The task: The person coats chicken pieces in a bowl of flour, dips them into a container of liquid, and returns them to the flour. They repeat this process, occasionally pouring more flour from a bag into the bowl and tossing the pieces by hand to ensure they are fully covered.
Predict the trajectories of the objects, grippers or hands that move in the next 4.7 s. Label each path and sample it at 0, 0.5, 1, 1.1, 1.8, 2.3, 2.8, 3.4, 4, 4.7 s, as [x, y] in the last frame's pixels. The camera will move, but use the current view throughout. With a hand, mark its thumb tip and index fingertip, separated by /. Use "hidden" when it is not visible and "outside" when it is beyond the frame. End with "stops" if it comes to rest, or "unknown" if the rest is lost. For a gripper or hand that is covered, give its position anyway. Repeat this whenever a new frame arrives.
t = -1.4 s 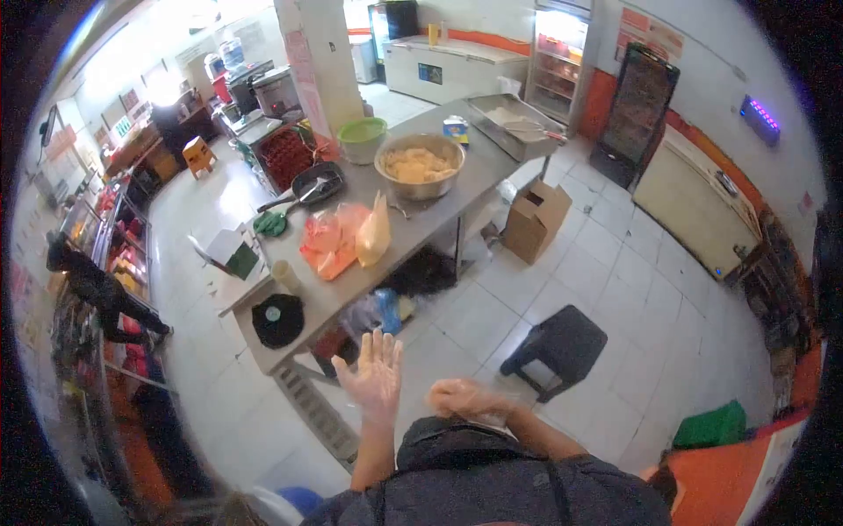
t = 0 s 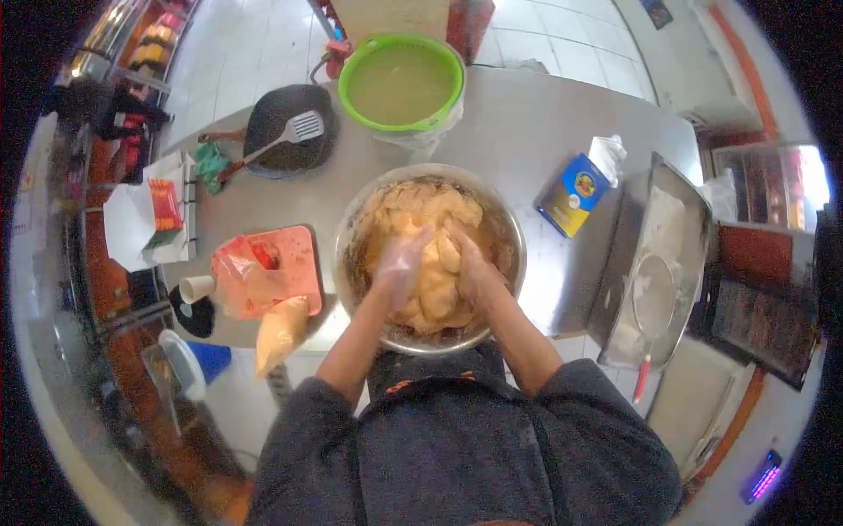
heap of floured chicken pieces: [432, 263] [413, 230] [407, 257] [417, 266] [435, 280] [426, 303] [433, 277] [443, 276] [441, 283] [443, 314]
left hand: [421, 224]/[420, 237] [403, 221]/[388, 210] [415, 227]/[422, 202] [418, 236]/[425, 211] [402, 270]/[416, 272] [399, 270]/[421, 262] [398, 250]/[392, 262] [429, 233]/[427, 242] [435, 210]/[430, 197] [431, 249]/[423, 225]
right hand: [450, 227]/[437, 229] [449, 213]/[461, 192] [456, 197]/[453, 204] [471, 214]/[472, 219] [463, 266]/[473, 262] [468, 256]/[456, 258] [453, 217]/[472, 208] [448, 224]/[438, 220] [471, 267]/[482, 236] [488, 271]/[484, 251]

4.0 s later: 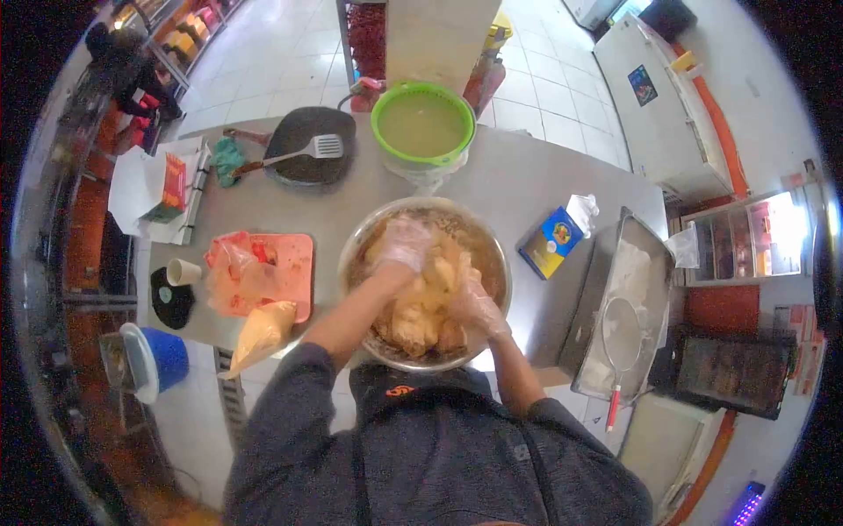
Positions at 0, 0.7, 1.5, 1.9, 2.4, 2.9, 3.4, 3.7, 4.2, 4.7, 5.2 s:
large steel mixing bowl: [425, 284] [425, 284] [425, 284] [425, 284] [425, 284] [425, 284] [425, 284] [425, 284] [425, 284] [426, 283] [425, 248]
heap of floured chicken pieces: [424, 296] [425, 317] stops
floured chicken piece: hidden [474, 279] [474, 293] [475, 213] [421, 120] [426, 124] [428, 121] [430, 121] [437, 96] [429, 108] [429, 104]
left hand: [423, 238]/[421, 227] [420, 265]/[415, 244] [419, 243]/[424, 236] [423, 245]/[422, 242] [445, 267]/[439, 261] [446, 274]/[447, 261] [450, 273]/[453, 254] [446, 275]/[450, 255] [438, 261]/[445, 252] [436, 230]/[437, 222] [428, 206]/[429, 195]
right hand: [450, 289]/[462, 263] [467, 287]/[464, 270] [471, 296]/[470, 283] [478, 210]/[477, 189] [424, 109]/[420, 97] [420, 118]/[422, 115] [421, 122]/[424, 119] [424, 115]/[428, 115] [436, 81]/[445, 73] [425, 91]/[434, 84] [431, 86]/[438, 83]

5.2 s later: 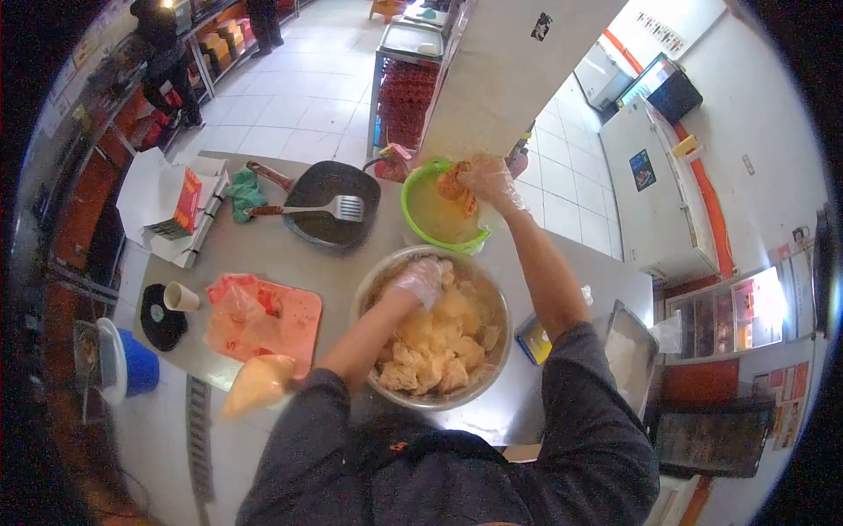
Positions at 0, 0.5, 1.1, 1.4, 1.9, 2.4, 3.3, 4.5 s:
floured chicken piece: [457, 188] [473, 189] [457, 299] [457, 299] [457, 299] hidden hidden hidden
floured chicken piece: [441, 272] [416, 309] [422, 329] [421, 341] [432, 335] [474, 288] [452, 203] [451, 245]
left hand: [440, 288]/[442, 277] [416, 316]/[409, 295] [420, 339]/[414, 319] [417, 353]/[409, 328] [431, 344]/[422, 317] [423, 322]/[414, 296] [418, 317]/[405, 300] [412, 340]/[404, 320]
right hand: [463, 172]/[470, 170] [478, 187]/[480, 183] [430, 333]/[435, 322] [427, 339]/[435, 328] [435, 355]/[428, 324] [475, 287]/[472, 278] [449, 203]/[452, 198] [464, 235]/[453, 225]

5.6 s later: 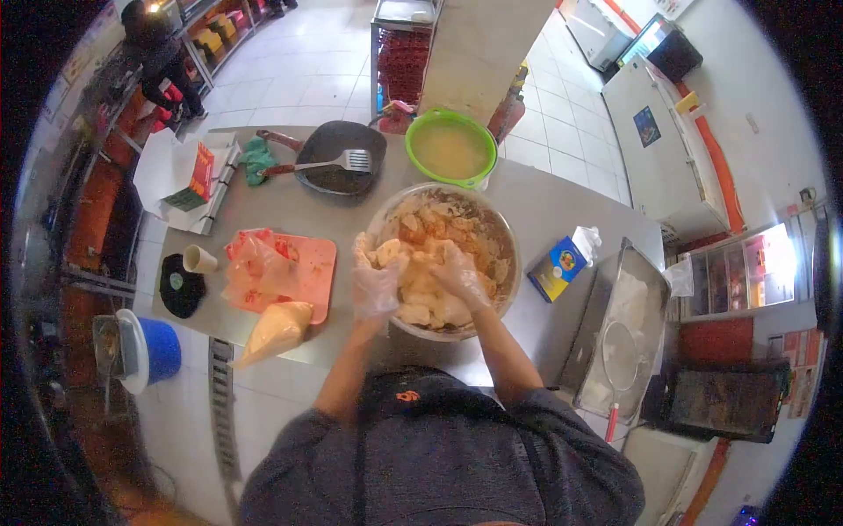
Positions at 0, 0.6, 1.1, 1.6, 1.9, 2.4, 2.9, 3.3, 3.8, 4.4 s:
floured chicken piece: [387, 252] [438, 264] [477, 266] [498, 189] [460, 147] [452, 145] [461, 127] [463, 128] [463, 153] [421, 228]
left hand: [399, 253]/[382, 239] [436, 268]/[429, 250] [423, 259]/[410, 256] [395, 263]/[395, 251] [401, 257]/[398, 252] [407, 276]/[410, 262] [416, 274]/[419, 262] [418, 272]/[421, 265] [413, 267]/[413, 254] [399, 261]/[394, 248]
right hand: [425, 263]/[436, 247] [457, 270]/[458, 256] [476, 272]/[471, 258] [499, 176]/[495, 160] [464, 128]/[466, 117] [448, 144]/[450, 140] [465, 107]/[465, 100] [464, 104]/[464, 95] [470, 137]/[463, 121] [416, 273]/[414, 266]

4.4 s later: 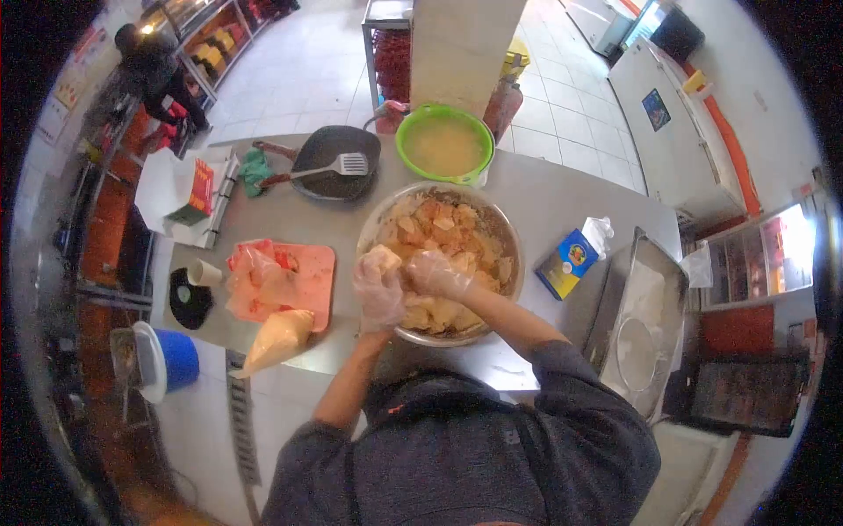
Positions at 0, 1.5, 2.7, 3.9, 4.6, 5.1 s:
floured chicken piece: [383, 259] [471, 186] [462, 136] [448, 134] [419, 249] [419, 249]
left hand: [392, 266]/[385, 253] [400, 279]/[402, 275] [414, 287]/[406, 282] [416, 286]/[407, 282] [401, 278]/[395, 275] [391, 289]/[387, 281]
right hand: [416, 276]/[414, 269] [459, 189]/[465, 173] [462, 119]/[461, 111] [446, 120]/[449, 113] [459, 257]/[463, 247] [446, 270]/[464, 259]

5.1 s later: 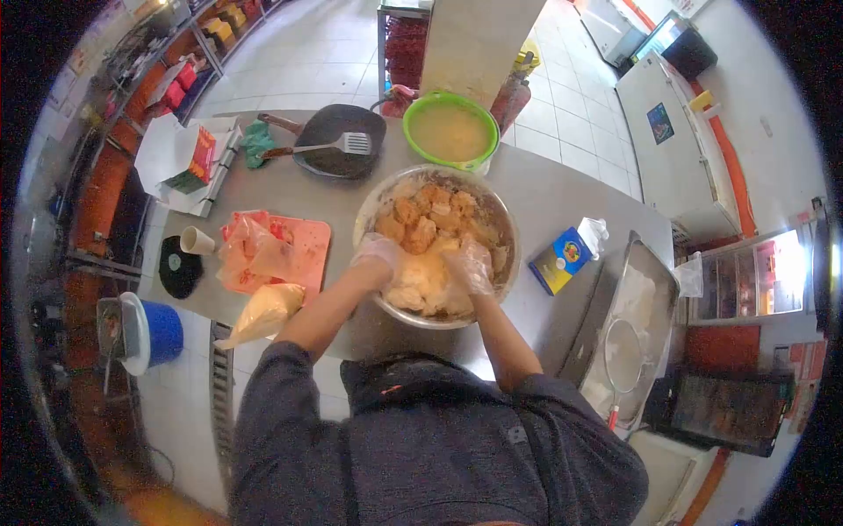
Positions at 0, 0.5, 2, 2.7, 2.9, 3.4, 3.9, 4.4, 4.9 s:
floured chicken piece: hidden hidden [489, 151] [466, 128] [465, 130] [465, 116] [463, 120] [417, 212] [417, 212]
left hand: [386, 268]/[382, 260] [392, 268]/[390, 262] [424, 289]/[409, 283] [420, 283]/[410, 275] [421, 284]/[410, 277] [420, 281]/[410, 278] [421, 283]/[410, 280] [427, 282]/[409, 274] [433, 271]/[411, 262]
right hand: [442, 254]/[460, 245] [454, 274]/[454, 248] [494, 130]/[496, 122] [455, 124]/[457, 122] [454, 125]/[459, 127] [467, 90]/[465, 86] [464, 98]/[461, 92] [470, 216]/[473, 203] [474, 269]/[476, 269]

